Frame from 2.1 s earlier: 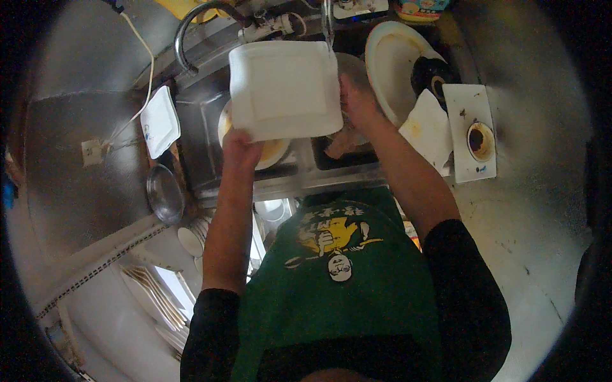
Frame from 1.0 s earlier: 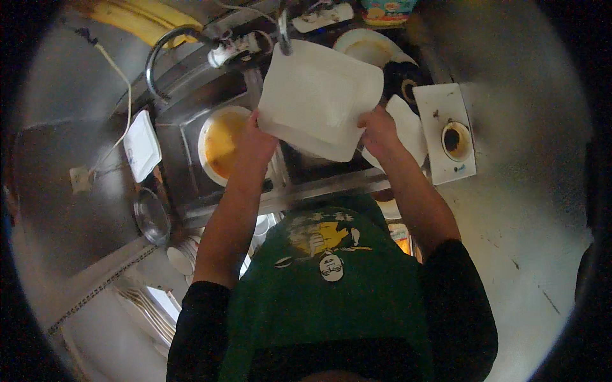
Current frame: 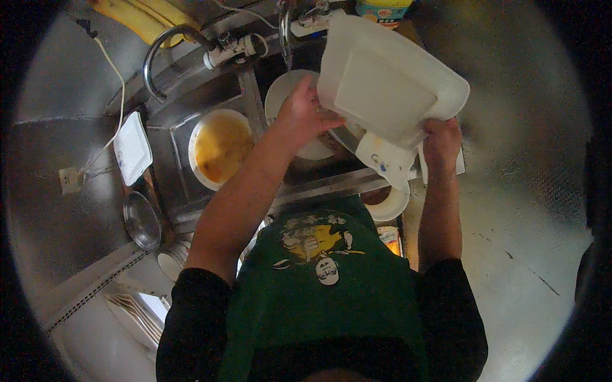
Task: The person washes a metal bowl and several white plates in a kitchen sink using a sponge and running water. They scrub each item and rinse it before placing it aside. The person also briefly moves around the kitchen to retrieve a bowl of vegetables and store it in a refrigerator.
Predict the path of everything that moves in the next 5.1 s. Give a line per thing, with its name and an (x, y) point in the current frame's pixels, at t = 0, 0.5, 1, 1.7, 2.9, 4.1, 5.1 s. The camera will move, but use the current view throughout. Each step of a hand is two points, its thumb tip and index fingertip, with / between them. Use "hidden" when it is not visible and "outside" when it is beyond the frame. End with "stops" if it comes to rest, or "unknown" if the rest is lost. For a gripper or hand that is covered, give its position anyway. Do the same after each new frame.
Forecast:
white square plate: (390, 81) (300, 96) (313, 81) (215, 117) (131, 149) stops
large round white plate with black calligraphy: (292, 100) (292, 100) (292, 100) (292, 100) (292, 100) (316, 111) (270, 130)
brownish dishcloth: (331, 144) (331, 144) (331, 144) (331, 144) (299, 119) (365, 93) (284, 75)
left hand: (310, 80)/(328, 87) (265, 103)/(270, 98) (317, 65)/(310, 51) (198, 132)/(198, 123) (163, 152)/(166, 149) (291, 112)/(289, 109) (248, 175)/(247, 146)
right hand: (423, 121)/(424, 111) (356, 105)/(343, 101) (335, 118)/(334, 103) (293, 92)/(294, 83) (303, 106)/(305, 108) (367, 89)/(367, 86) (276, 83)/(277, 71)

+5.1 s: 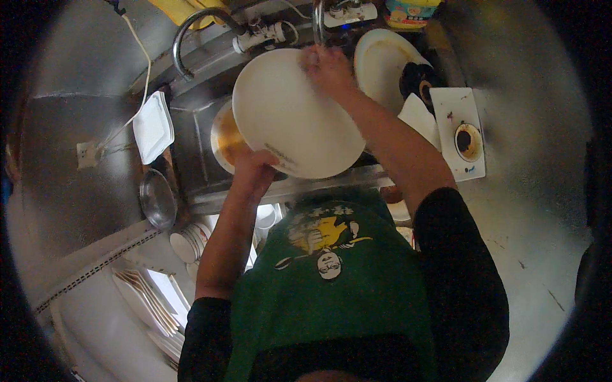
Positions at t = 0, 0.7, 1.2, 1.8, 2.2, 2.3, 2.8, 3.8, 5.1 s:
large round white plate with black calligraphy: (299, 113) (297, 111) (260, 103) (320, 82) (380, 81) (380, 85) (306, 121) (288, 96) (168, 166)
brownish dishcloth: (316, 61) (260, 76) (320, 65) (384, 102) (380, 118) (378, 122) (372, 142) (363, 96) (362, 99)
left hand: (274, 156)/(274, 129) (271, 147)/(271, 124) (223, 144)/(233, 121) (288, 105)/(295, 102) (317, 97)/(325, 96) (311, 84)/(325, 91) (250, 96)/(276, 92) (249, 117)/(253, 109) (182, 201)/(178, 185)
right hand: (306, 70)/(307, 58) (258, 85)/(258, 75) (315, 73)/(318, 68) (359, 114)/(362, 100) (402, 135)/(407, 118) (407, 143)/(412, 123) (376, 153)/(364, 126) (361, 65)/(352, 72) (373, 75)/(361, 71)

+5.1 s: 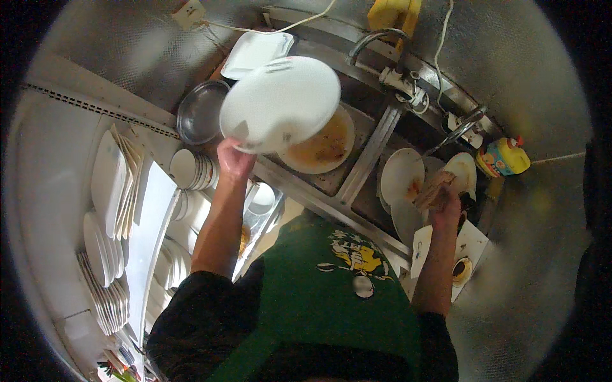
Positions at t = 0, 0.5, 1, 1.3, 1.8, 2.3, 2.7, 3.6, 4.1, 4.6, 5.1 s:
large round white plate with black calligraphy: (280, 104) (257, 58) (265, 53) stops
small plain round white plate: (402, 177) (402, 177) (402, 177) (402, 177) (407, 179) (416, 156) (422, 180) (420, 151) (435, 173) (428, 164) (406, 154)
brownish dishcloth: (433, 192) (424, 184) (430, 146) (430, 167) (442, 203) (422, 169) (401, 135) (410, 179) (440, 194) (415, 191) (424, 170)
left hand: (240, 137)/(247, 120) (254, 80)/(252, 77) (325, 123)/(328, 125) (375, 176)/(370, 164) (383, 167)/(380, 159) (373, 147)/(378, 135) (382, 172)/(387, 158) (379, 158)/(381, 151) (404, 154)/(406, 157) (424, 114)/(430, 119) (359, 149)/(363, 142)
right hand: (453, 184)/(447, 174) (439, 176)/(435, 170) (436, 141)/(436, 136) (448, 162)/(444, 160) (454, 201)/(454, 196) (423, 175)/(420, 171) (402, 137)/(405, 131) (406, 174)/(406, 169) (425, 201)/(429, 195) (415, 192)/(404, 180) (417, 180)/(423, 173)

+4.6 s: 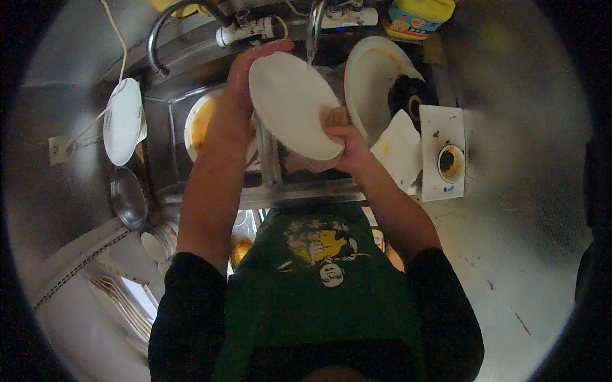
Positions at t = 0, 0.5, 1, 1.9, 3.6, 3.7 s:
small plain round white plate: (295, 105) (276, 105) (304, 83) (257, 123) (153, 114) (153, 114)
brownish dishcloth: (332, 122) (325, 95) (331, 114) (328, 108) (410, 143) (409, 140)
left hand: (266, 47)/(284, 43) (253, 123)/(254, 112) (318, 85)/(315, 73) (244, 131)/(245, 120) (301, 131)/(301, 123) (299, 129)/(299, 122)
right hand: (330, 126)/(313, 120) (323, 112)/(329, 97) (330, 127)/(341, 101) (319, 109)/(319, 89) (425, 145)/(430, 133) (427, 143)/(431, 131)

